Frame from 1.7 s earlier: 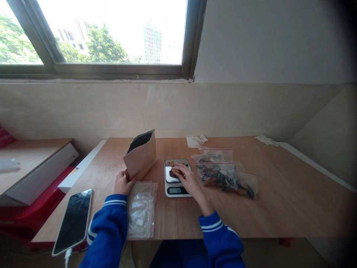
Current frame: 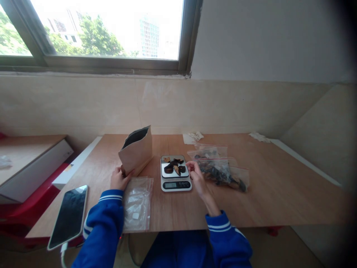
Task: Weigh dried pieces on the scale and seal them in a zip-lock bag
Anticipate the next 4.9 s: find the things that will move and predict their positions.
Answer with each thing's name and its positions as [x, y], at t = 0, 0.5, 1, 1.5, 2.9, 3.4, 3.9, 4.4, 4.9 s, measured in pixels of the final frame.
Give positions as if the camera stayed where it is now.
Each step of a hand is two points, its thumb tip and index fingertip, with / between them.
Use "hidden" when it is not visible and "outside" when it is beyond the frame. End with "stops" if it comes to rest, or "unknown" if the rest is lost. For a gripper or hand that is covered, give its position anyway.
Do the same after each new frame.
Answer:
brown paper pouch with red label: [137, 152] [137, 152] [138, 152] [143, 164] [148, 177] [149, 176] [142, 167] [140, 160] [131, 150]
left hand: [133, 171]/[129, 171] [133, 171]/[129, 170] [132, 172]/[129, 171] [129, 174]/[130, 165] [123, 171]/[121, 162] [122, 172]/[121, 162] [124, 172]/[123, 163] [126, 175]/[127, 168] [128, 169]/[124, 176]
right hand: [191, 173]/[186, 165] [174, 173]/[169, 167] [173, 171]/[164, 167] [176, 173]/[165, 165] unknown

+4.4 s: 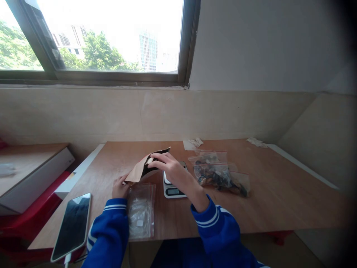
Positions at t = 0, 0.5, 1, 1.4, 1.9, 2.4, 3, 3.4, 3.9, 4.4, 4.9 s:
brown paper pouch with red label: [143, 166] [135, 156] stops
left hand: [129, 181]/[130, 174] [132, 176]/[128, 182] stops
right hand: [164, 166]/[146, 168] [191, 166]/[188, 163] [188, 170]/[181, 164] [188, 169]/[188, 168] [188, 167]/[189, 165] [183, 158]/[184, 156] [179, 159]/[179, 158] [181, 160]/[181, 158] [182, 161]/[184, 160] [181, 161]/[182, 159] [190, 158]/[192, 158]

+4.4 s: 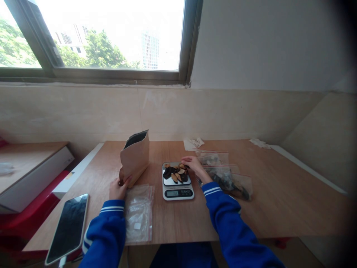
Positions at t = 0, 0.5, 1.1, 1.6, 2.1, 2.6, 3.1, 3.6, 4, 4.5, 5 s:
brown paper pouch with red label: [136, 157] [136, 157] [135, 157] [135, 157] [135, 157] [135, 157] [127, 157] stops
small dark dried peel piece: hidden [195, 167] hidden hidden hidden hidden [202, 196] stops
left hand: [131, 177]/[127, 182] [131, 178]/[128, 183] [132, 177]/[127, 183] [132, 178]/[128, 183] [132, 178]/[127, 183] [131, 177]/[127, 183] [129, 177]/[123, 175] [130, 177]/[124, 175] [130, 177]/[125, 177] [128, 176]/[119, 174] [126, 176]/[118, 173]
right hand: [181, 162]/[182, 160] [190, 159]/[192, 159] [184, 164]/[185, 164] [181, 165]/[181, 162] [181, 166]/[181, 162] [194, 173]/[195, 171] [206, 197]/[199, 193] [186, 171]/[186, 168] [198, 173]/[197, 170] [195, 175]/[194, 172] [195, 175]/[192, 171]

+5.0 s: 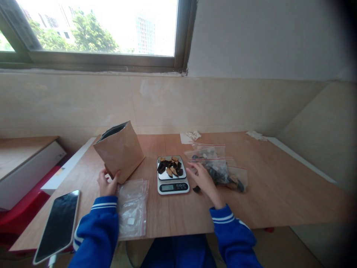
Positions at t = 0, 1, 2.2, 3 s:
clear zip-lock bag: [133, 208] [133, 208] [152, 208] [139, 185]
left hand: [119, 172]/[110, 169] [133, 200]/[133, 192] [154, 206]/[153, 189] [121, 183]/[119, 178]
right hand: [190, 170]/[187, 165] [198, 193]/[196, 189] [156, 205]/[152, 206] [181, 177]/[179, 167]

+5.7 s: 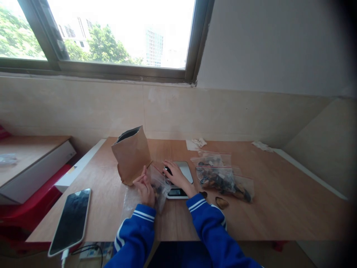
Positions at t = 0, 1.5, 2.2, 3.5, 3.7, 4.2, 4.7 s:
clear zip-lock bag: [156, 188] [152, 184] [152, 185] [145, 188] [147, 188] [152, 191] [164, 186]
bunch of dried peel pieces: [159, 188] [152, 187] [152, 189] [146, 187] [148, 187] [154, 188] [164, 187]
left hand: [145, 178]/[143, 175] [141, 177]/[142, 169] [140, 176]/[141, 169] [125, 185]/[133, 174] [128, 183]/[136, 175] [138, 183]/[145, 176] [152, 187]/[156, 172]
right hand: [164, 170]/[161, 164] [158, 151]/[152, 163] [162, 185]/[159, 183] [162, 219]/[158, 216] [160, 221]/[160, 220] [166, 175]/[160, 170] [174, 189]/[172, 179]

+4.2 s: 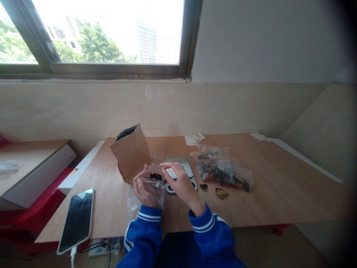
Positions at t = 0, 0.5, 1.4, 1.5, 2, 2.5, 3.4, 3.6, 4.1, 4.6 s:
clear zip-lock bag: [153, 186] [165, 180] [177, 193] [177, 193] [186, 196] [183, 194] [181, 195] stops
bunch of dried peel pieces: [155, 183] [165, 182] [173, 198] [173, 198] [189, 200] [182, 197] [179, 198] stops
left hand: [139, 180]/[145, 173] [153, 182]/[156, 168] [158, 185]/[159, 181] [158, 185]/[159, 180] [157, 182]/[160, 182] [166, 186]/[166, 183] [161, 188]/[161, 187] [161, 188]/[161, 187] [164, 189]/[164, 187] [164, 189]/[163, 188]
right hand: [165, 170]/[160, 166] [174, 182]/[171, 174] [202, 189]/[189, 185] [202, 189]/[190, 185] [213, 184]/[204, 192] [203, 187]/[194, 181] [203, 187]/[198, 185] [202, 187]/[199, 185] [197, 188]/[196, 186] [198, 188]/[196, 186]

